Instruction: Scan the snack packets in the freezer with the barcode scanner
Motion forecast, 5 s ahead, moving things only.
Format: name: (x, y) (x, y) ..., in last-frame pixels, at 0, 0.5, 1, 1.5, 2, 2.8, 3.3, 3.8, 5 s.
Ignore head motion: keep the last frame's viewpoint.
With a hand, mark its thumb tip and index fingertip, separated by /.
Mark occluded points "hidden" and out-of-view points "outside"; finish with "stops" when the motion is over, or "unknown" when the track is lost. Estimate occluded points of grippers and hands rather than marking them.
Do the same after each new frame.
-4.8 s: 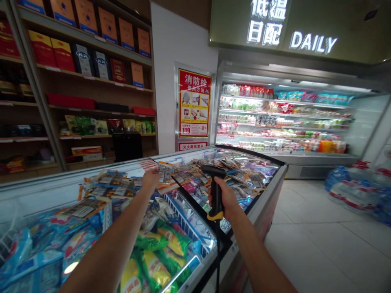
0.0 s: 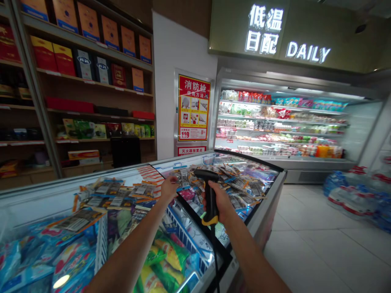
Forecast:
black and yellow barcode scanner: (210, 195) (212, 204) (216, 202) (227, 198) (237, 202) (229, 207) (223, 208) (222, 205) (239, 201)
blue-edged snack packet: (182, 177) (179, 179) (167, 183) (154, 187) (162, 190) (162, 190) (162, 190) (162, 190) hidden
clear brown snack packet: hidden hidden hidden hidden hidden (197, 189) (194, 187) (175, 180) hidden
right hand: (209, 181)/(203, 187) (213, 188)/(206, 196) (215, 188)/(210, 195) (226, 186)/(222, 194) (236, 190)/(234, 197) (229, 191)/(222, 199) (222, 191)/(217, 201) (221, 191)/(216, 199) (240, 189)/(235, 195)

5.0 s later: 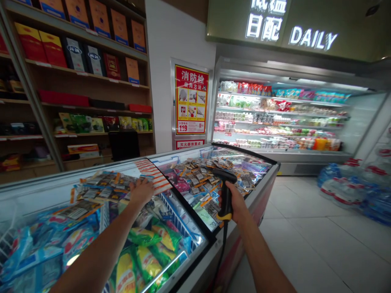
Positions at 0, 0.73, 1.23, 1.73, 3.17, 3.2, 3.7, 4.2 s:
black and yellow barcode scanner: (225, 192) (233, 195) (219, 201) (220, 198) (215, 196) (214, 196) (206, 197) (206, 196)
orange-edged snack packet: (213, 208) (212, 203) (193, 184) (166, 187) (148, 192) stops
left hand: (153, 186)/(155, 185) (204, 197)/(203, 184) (188, 177)/(188, 166) (164, 176)/(165, 167) (184, 182)/(186, 177) unknown
right hand: (226, 182)/(222, 187) (233, 183)/(229, 188) (218, 187)/(213, 193) (219, 185)/(214, 192) (215, 182)/(210, 188) (214, 182)/(209, 188) (206, 182)/(200, 189) (206, 182)/(201, 188)

